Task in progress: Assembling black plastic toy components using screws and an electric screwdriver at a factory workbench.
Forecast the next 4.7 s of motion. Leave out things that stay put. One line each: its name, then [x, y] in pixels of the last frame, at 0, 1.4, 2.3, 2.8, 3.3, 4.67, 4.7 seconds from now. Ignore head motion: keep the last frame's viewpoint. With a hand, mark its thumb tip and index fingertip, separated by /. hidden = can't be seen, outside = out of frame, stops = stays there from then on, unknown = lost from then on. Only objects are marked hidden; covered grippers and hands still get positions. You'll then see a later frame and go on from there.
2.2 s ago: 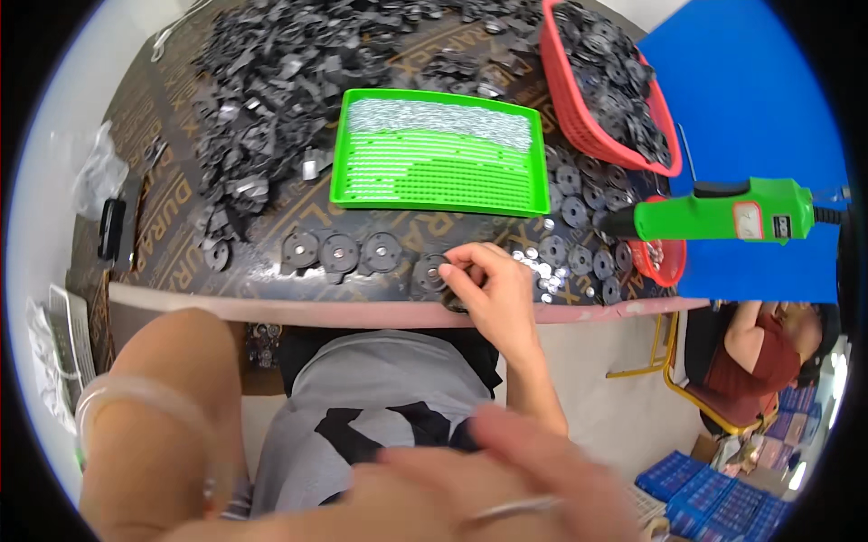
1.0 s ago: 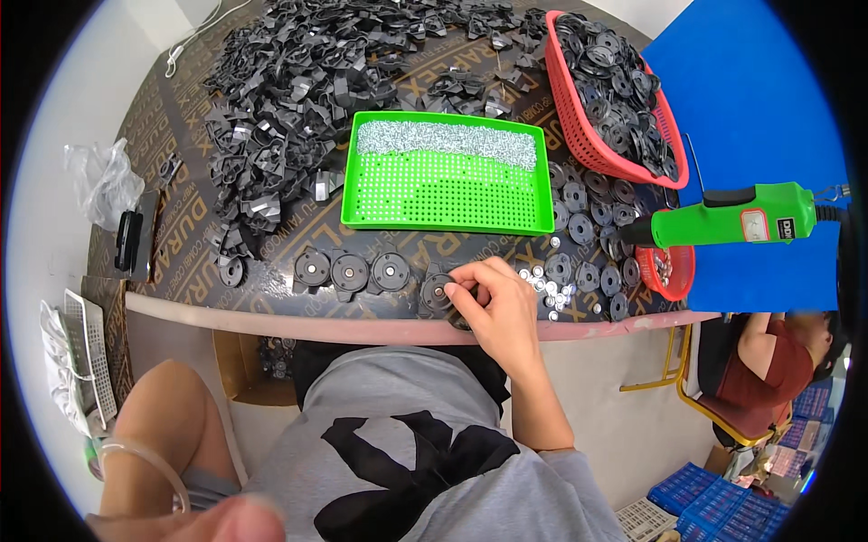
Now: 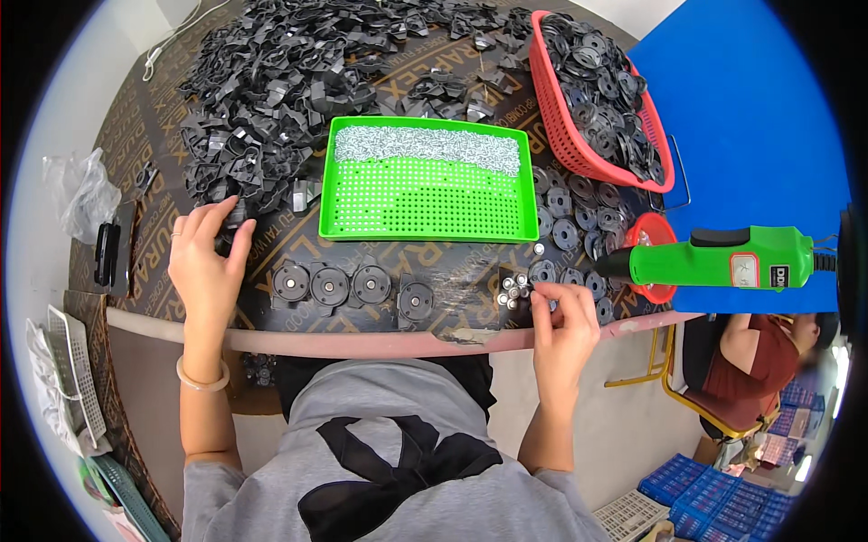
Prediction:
black plastic base piece: [235, 217] [372, 317] [432, 333] [443, 337] [456, 345] [445, 340] [445, 340]
small silver metal pin: hidden hidden [478, 328] [450, 328] hidden [454, 340] [455, 340]
left hand: [244, 222]/[230, 198] [366, 330]/[375, 285] [430, 365]/[441, 290] [445, 379]/[450, 293] [456, 384]/[463, 306] [449, 384]/[454, 304] [449, 383]/[453, 304]
right hand: [538, 295]/[540, 286] [529, 306]/[541, 297] [481, 332]/[487, 321] [459, 343]/[461, 334] [463, 342]/[473, 335] [466, 345]/[469, 340] [466, 345]/[469, 340]

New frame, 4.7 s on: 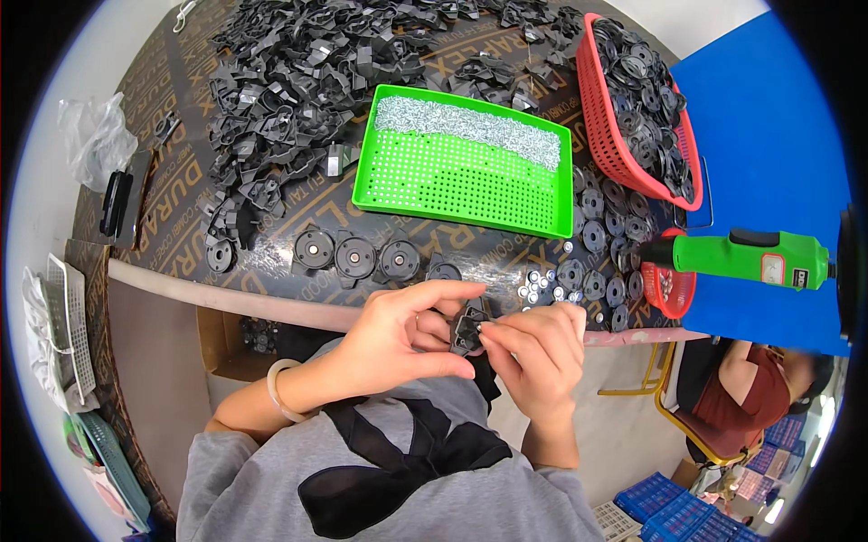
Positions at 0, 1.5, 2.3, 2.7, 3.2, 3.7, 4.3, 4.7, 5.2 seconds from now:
black plastic base piece: [469, 327] [473, 332] [477, 328] [467, 329] [464, 330] [469, 346] [472, 264] [463, 262] [463, 262]
small silver metal pin: [479, 328] [477, 331] [483, 330] [480, 335] [477, 341] [474, 347] [473, 263] [464, 261] [464, 261]
black plastic disc: [571, 275] [571, 271] [522, 324] [481, 335] [473, 333] [474, 346] [473, 263] [464, 261] [464, 261]
black plastic base piece: hidden hidden hidden hidden hidden hidden hidden [271, 181] [333, 233]
left hand: [467, 371]/[482, 290] [460, 372]/[478, 286] [463, 375]/[485, 285] [462, 375]/[485, 289] [456, 376]/[479, 289] [455, 366]/[487, 307] [283, 184]/[274, 170] [291, 176]/[279, 165] [347, 265]/[335, 180]
right hand: [488, 334]/[494, 329] [568, 280]/[591, 263] [516, 347]/[531, 322] [485, 359]/[487, 336] [479, 362]/[480, 336] [485, 340]/[493, 320] [488, 257]/[494, 249] [532, 271]/[537, 264] [530, 299]/[541, 289]

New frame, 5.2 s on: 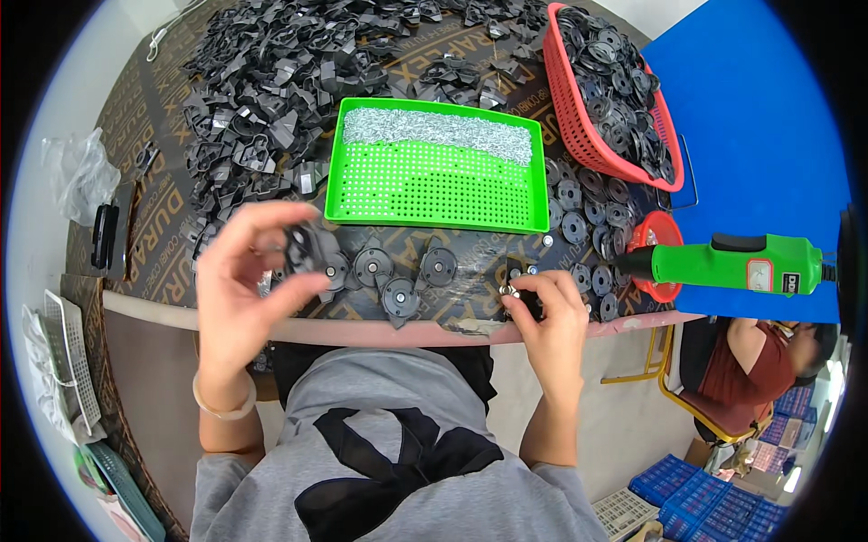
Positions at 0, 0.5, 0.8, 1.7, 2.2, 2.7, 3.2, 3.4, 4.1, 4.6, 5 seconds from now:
black plastic base piece: [304, 252] [398, 314] [411, 320] [438, 330] [440, 328] [447, 333] [453, 337] [454, 338] [449, 336] [451, 333] [450, 343]
small silver metal pin: hidden hidden hidden [536, 292] [451, 323] [452, 332] [458, 337] [458, 338] [452, 336] [457, 332] hidden
black plastic disc: hidden hidden hidden hidden hidden [579, 278] [578, 278] [578, 279] [589, 315] [460, 330] [459, 338]
left hand: [321, 281]/[300, 201] [408, 350]/[415, 266] [413, 352]/[427, 280] [431, 359]/[442, 297] [445, 356]/[456, 299] [445, 362]/[458, 303] [442, 367]/[462, 306] [444, 363]/[458, 305] [439, 359]/[458, 307] [448, 359]/[467, 302] [449, 366]/[472, 308]
right hand: [513, 297]/[523, 286] [513, 301]/[522, 297] [539, 305]/[548, 299] [536, 301]/[544, 295] [457, 324]/[466, 316] [474, 325]/[486, 320] [578, 290]/[594, 267] [575, 289]/[595, 268] [574, 317]/[595, 311] [480, 355]/[483, 355] [487, 354]/[487, 360]

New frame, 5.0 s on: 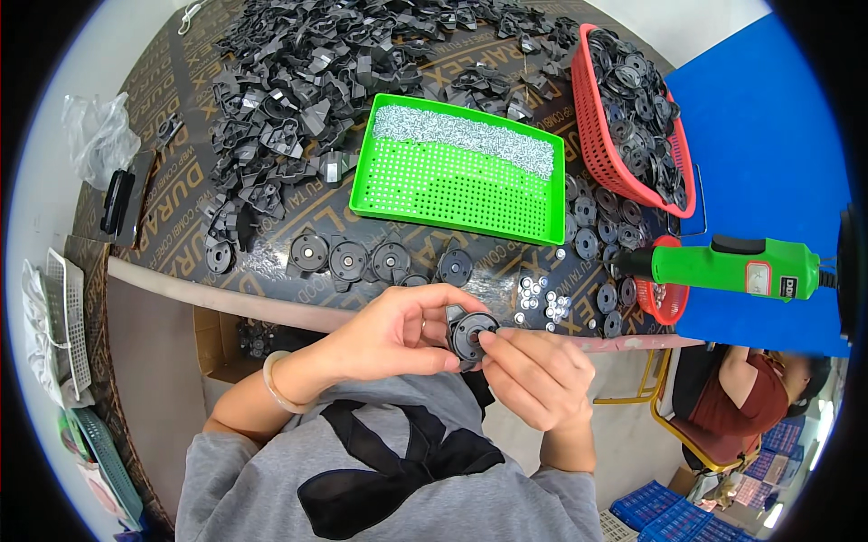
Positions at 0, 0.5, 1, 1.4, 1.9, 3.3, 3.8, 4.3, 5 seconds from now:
black plastic base piece: [468, 339] [461, 339] [476, 341] [467, 315] [439, 300] [452, 290] [452, 290] [452, 290] hidden
small silver metal pin: hidden hidden hidden [468, 309] [442, 296] [446, 292] [446, 292] hidden hidden
black plastic disc: [475, 336] [464, 336] [477, 345] [469, 309] [440, 296] [451, 289] [451, 289] [451, 289] hidden
black plastic base piece: hidden hidden hidden hidden [292, 171] [390, 285] [398, 292] [429, 309] [464, 326]
small silver metal pin: hidden hidden hidden hidden hidden hidden hidden [539, 300] [475, 333]
left hand: [457, 365]/[485, 311] [460, 365]/[485, 322] [461, 363]/[461, 329] [344, 259]/[338, 252] [292, 178]/[288, 164] [378, 318]/[379, 265] [386, 329]/[400, 249] [420, 352]/[433, 270] [463, 360]/[472, 291]
right hand: [496, 357]/[495, 362] [479, 374]/[483, 371] [480, 345]/[488, 318] [476, 301]/[482, 288] [459, 293]/[469, 273] [546, 292]/[552, 286] [545, 312]/[554, 297] [541, 310]/[545, 306] [478, 336]/[487, 329]

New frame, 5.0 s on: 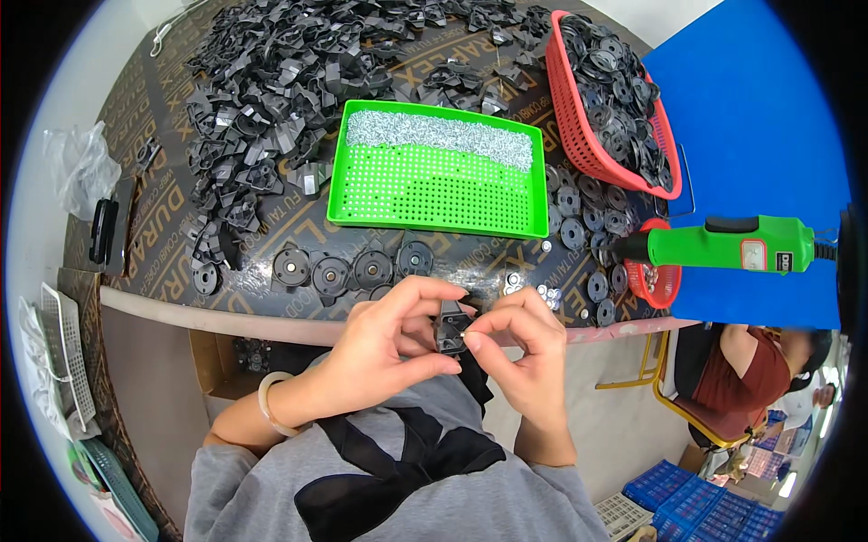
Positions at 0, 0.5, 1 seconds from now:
right hand: [467, 337]/[475, 330] [470, 331]/[493, 333] [493, 329]/[517, 326]

